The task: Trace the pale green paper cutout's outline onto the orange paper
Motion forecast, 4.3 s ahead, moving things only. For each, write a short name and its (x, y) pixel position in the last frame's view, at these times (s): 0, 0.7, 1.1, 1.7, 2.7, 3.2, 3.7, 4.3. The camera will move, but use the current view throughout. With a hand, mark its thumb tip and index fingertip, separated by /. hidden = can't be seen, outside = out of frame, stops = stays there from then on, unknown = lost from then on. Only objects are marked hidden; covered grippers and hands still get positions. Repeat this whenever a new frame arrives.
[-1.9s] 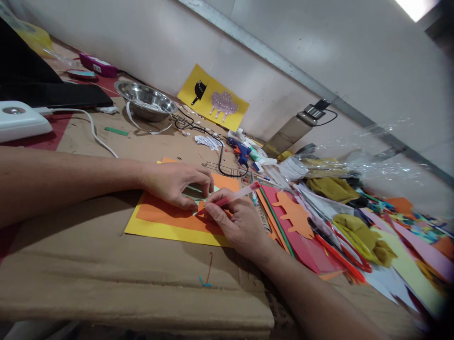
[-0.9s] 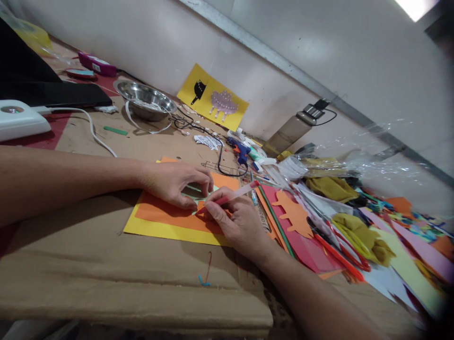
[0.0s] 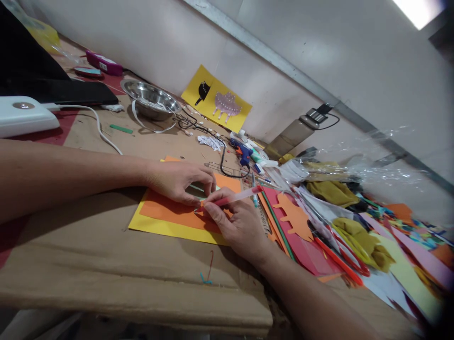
right hand: (201, 203)/(202, 211) (201, 204)/(202, 211) (201, 203)/(203, 211) (209, 194)/(212, 203) (207, 199)/(207, 206) stops

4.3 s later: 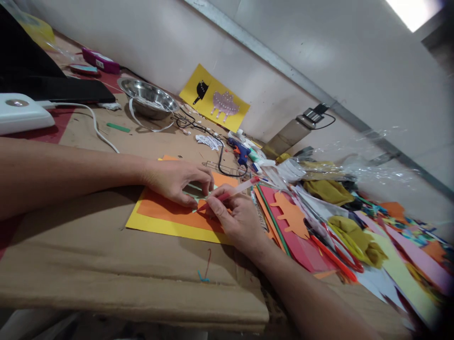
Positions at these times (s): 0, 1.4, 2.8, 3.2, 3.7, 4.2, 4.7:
right hand: (204, 198)/(206, 206) (205, 196)/(207, 205) (206, 193)/(208, 201) stops

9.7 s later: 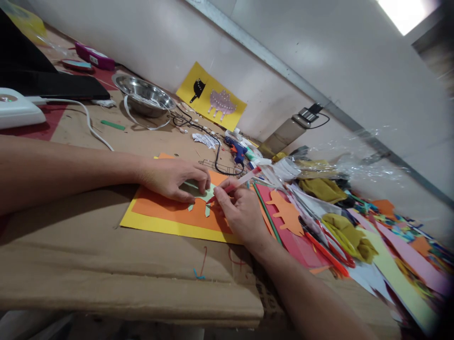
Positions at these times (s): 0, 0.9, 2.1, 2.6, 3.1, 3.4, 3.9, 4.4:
right hand: (212, 187)/(216, 199) (211, 187)/(216, 199) (210, 188)/(214, 199) (207, 190)/(213, 203) (205, 192)/(212, 205) (211, 186)/(218, 198) (216, 177)/(222, 188) (217, 172)/(221, 186)

